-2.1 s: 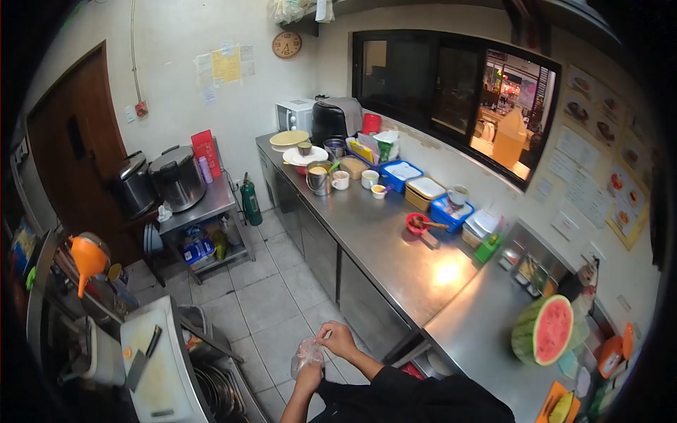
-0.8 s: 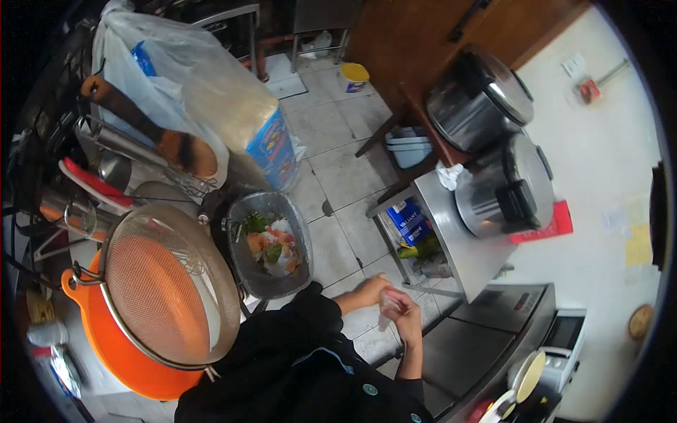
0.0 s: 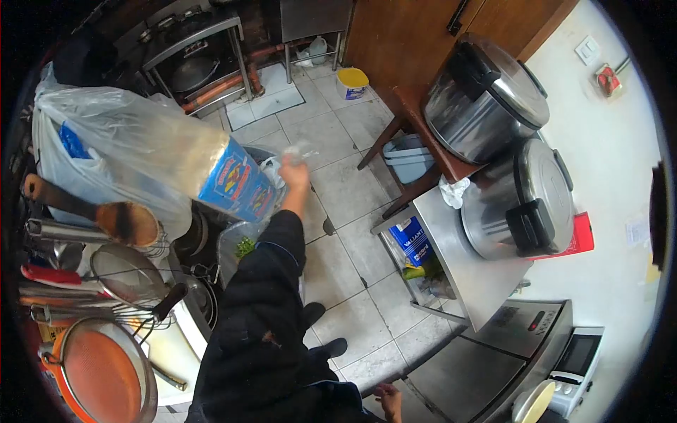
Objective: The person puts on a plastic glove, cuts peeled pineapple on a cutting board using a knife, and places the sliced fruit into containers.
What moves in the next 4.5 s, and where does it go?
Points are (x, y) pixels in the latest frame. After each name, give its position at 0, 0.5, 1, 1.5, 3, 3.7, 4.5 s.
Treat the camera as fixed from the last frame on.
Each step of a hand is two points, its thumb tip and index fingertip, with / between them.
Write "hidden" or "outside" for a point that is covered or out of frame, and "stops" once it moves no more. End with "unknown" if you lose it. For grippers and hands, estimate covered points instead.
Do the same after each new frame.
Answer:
left hand: (302, 163)/(288, 154) (362, 341)/(364, 334) (410, 386)/(407, 385) outside outside outside outside
right hand: (378, 387)/(378, 385) (380, 393)/(383, 389) outside outside outside outside outside

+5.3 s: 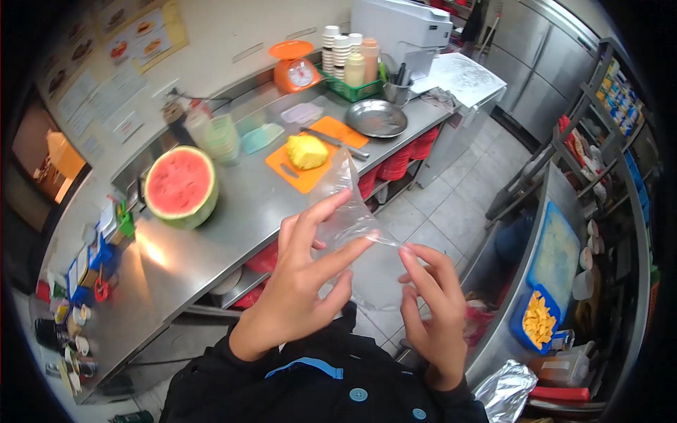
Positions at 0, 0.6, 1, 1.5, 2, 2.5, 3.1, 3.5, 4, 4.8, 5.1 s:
left hand: (335, 272)/(375, 243) (445, 153)/(450, 141) (424, 109)/(424, 116) (377, 107)/(386, 94) (362, 107)/(367, 100) (353, 90)/(367, 76) (349, 88)/(358, 77) (385, 72)/(376, 62) (343, 69)/(372, 52) (344, 81)/(364, 69) (343, 85)/(366, 69)
right hand: (412, 290)/(406, 249) (458, 148)/(450, 124) (452, 150)/(449, 130) (404, 130)/(405, 118) (397, 111)/(396, 109) (391, 116)/(391, 117) (391, 126)/(391, 124) (399, 125)/(401, 122) (404, 117)/(409, 108) (400, 157)/(405, 150) (396, 133)/(400, 123)

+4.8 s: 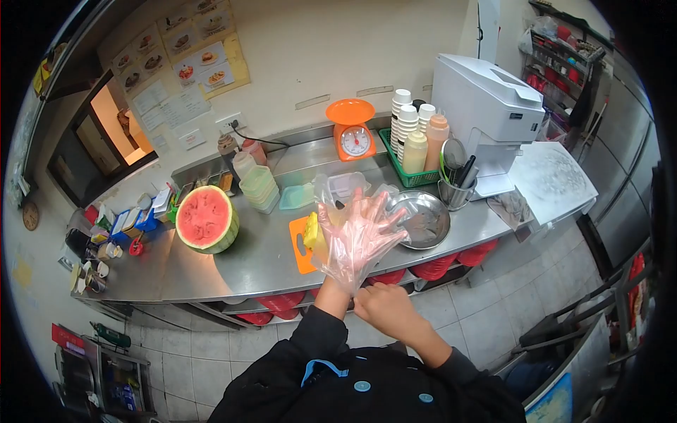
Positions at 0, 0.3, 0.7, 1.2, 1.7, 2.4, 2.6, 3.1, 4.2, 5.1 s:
kitchen knife: (347, 213) (347, 213) (347, 213) (347, 213) (347, 213) (347, 213) (347, 213) (347, 213) (347, 213) (365, 235)
peeled pineapple chunk: (312, 231) (312, 231) (312, 231) (312, 231) (312, 231) (312, 231) (312, 231) (312, 231) (312, 231) (326, 224)
left hand: (319, 204)/(363, 184) (323, 205)/(368, 184) (347, 213)/(368, 194) (365, 215)/(366, 199) (323, 217)/(374, 199) (325, 215)/(388, 174) (348, 220)/(405, 180) (330, 248)/(405, 218) (270, 194)/(263, 180) (334, 220)/(324, 208)
right hand: (356, 304)/(366, 300) (359, 281)/(368, 273) (343, 307)/(348, 300) (339, 313)/(344, 307) (332, 323)/(337, 319) (370, 323)/(369, 315) (390, 328)/(386, 319) (394, 310)/(383, 289) (285, 252)/(292, 253) (380, 258)/(378, 249)

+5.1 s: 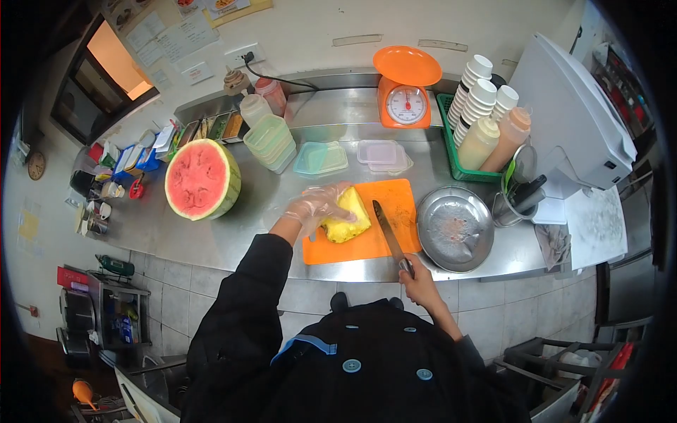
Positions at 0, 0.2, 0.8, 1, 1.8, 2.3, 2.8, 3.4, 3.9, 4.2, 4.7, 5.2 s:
kitchen knife: (391, 239) (383, 238) (374, 210) (377, 209) (357, 208) (359, 213) (352, 210) (376, 245) (381, 232) (363, 221) (355, 226) (354, 213)
left hand: (357, 219)/(347, 191) (353, 224)/(346, 192) (350, 222)/(341, 190) (351, 229)/(343, 198) (353, 224)/(342, 195) (349, 224)/(341, 193) (352, 226)/(341, 193) (340, 217)/(333, 193) (348, 209)/(329, 191) (363, 240)/(348, 210) (337, 214)/(330, 210) (341, 210)/(332, 207)
right hand: (401, 273)/(403, 258) (392, 271)/(393, 256) (382, 247)/(387, 226) (388, 250)/(397, 234) (374, 247)/(383, 244) (383, 250)/(386, 244) (370, 241)/(375, 238) (393, 280)/(402, 275) (393, 268)/(402, 262) (381, 262)/(388, 259) (370, 262)/(383, 261) (366, 248)/(378, 247)

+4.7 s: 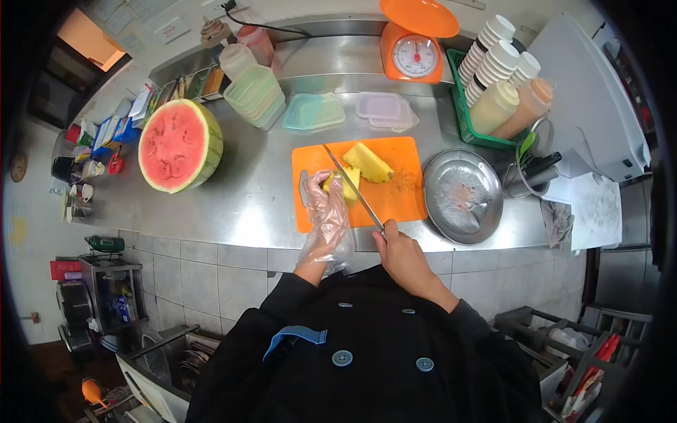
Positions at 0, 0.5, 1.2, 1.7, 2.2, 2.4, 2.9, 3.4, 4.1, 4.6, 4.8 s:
kitchen knife: (358, 192) (356, 177) (342, 169) (332, 178) (372, 217) (357, 205) (365, 213) (394, 238) (400, 231) (415, 223) (433, 210)
peeled pineapple chunk: (344, 185) (347, 164) (342, 156) (335, 164) (343, 170) (342, 173) (337, 194) (343, 200) (394, 219) (337, 181) (337, 181)
pineapple wedge: (368, 162) (368, 162) (368, 162) (368, 162) (368, 162) (368, 162) (368, 162) (368, 162) (368, 162) (371, 163) (377, 174)
pineapple wedge: hidden hidden hidden hidden hidden hidden (358, 191) (351, 180) (348, 177) (321, 160) (310, 154)
left hand: (336, 178)/(327, 173) (340, 172)/(330, 169) (340, 169)/(332, 165) (335, 160)/(322, 152) (365, 172)/(349, 153) (358, 171)/(343, 156) (358, 166)/(345, 154) (332, 167)/(332, 158) (342, 206)/(350, 173) (358, 163)/(376, 130) (367, 184)/(378, 158)
right hand: (375, 235)/(389, 233) (370, 218)/(384, 216) (357, 208)/(370, 208) (348, 209)/(361, 208) (382, 243)/(393, 241) (358, 223)/(369, 221) (373, 233)/(379, 229) (417, 269)/(426, 259) (409, 264)/(419, 255) (423, 261)/(431, 256) (429, 254)/(435, 248)

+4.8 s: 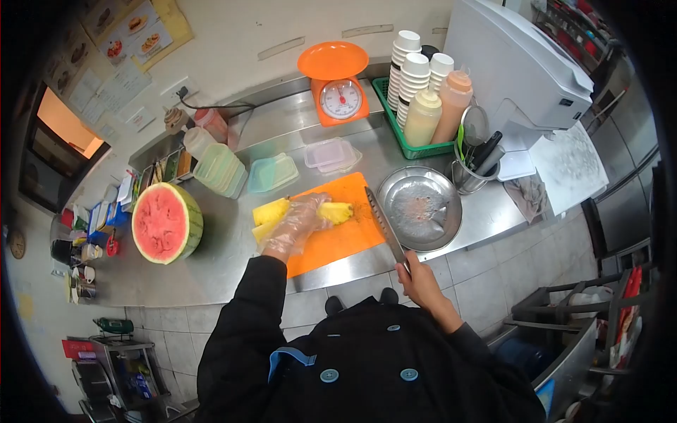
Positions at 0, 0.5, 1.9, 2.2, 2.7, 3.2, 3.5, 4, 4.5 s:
kitchen knife: (386, 228) (359, 237) (429, 212) (447, 215) (370, 242) (365, 231) (361, 228) (351, 212) (365, 241)
pineapple wedge: (332, 213) (335, 231) (319, 220) (319, 220) (334, 221) (346, 222) stops
small pineapple scrap: hidden hidden hidden (417, 203) (437, 196) stops
left hand: (324, 224)/(328, 199) (331, 246)/(329, 229) (367, 229)/(364, 216) (401, 215)/(399, 196) (338, 228)/(329, 223) (346, 222)/(341, 220) (346, 221)/(340, 219) (346, 221)/(340, 218) (340, 222)/(339, 219)
right hand: (394, 268)/(400, 261) (379, 268)/(388, 267) (433, 245)/(438, 248) (449, 249)/(451, 252) (381, 271)/(381, 246) (381, 267)/(381, 237) (379, 266)/(378, 235) (369, 254)/(364, 218) (391, 290)/(378, 258)

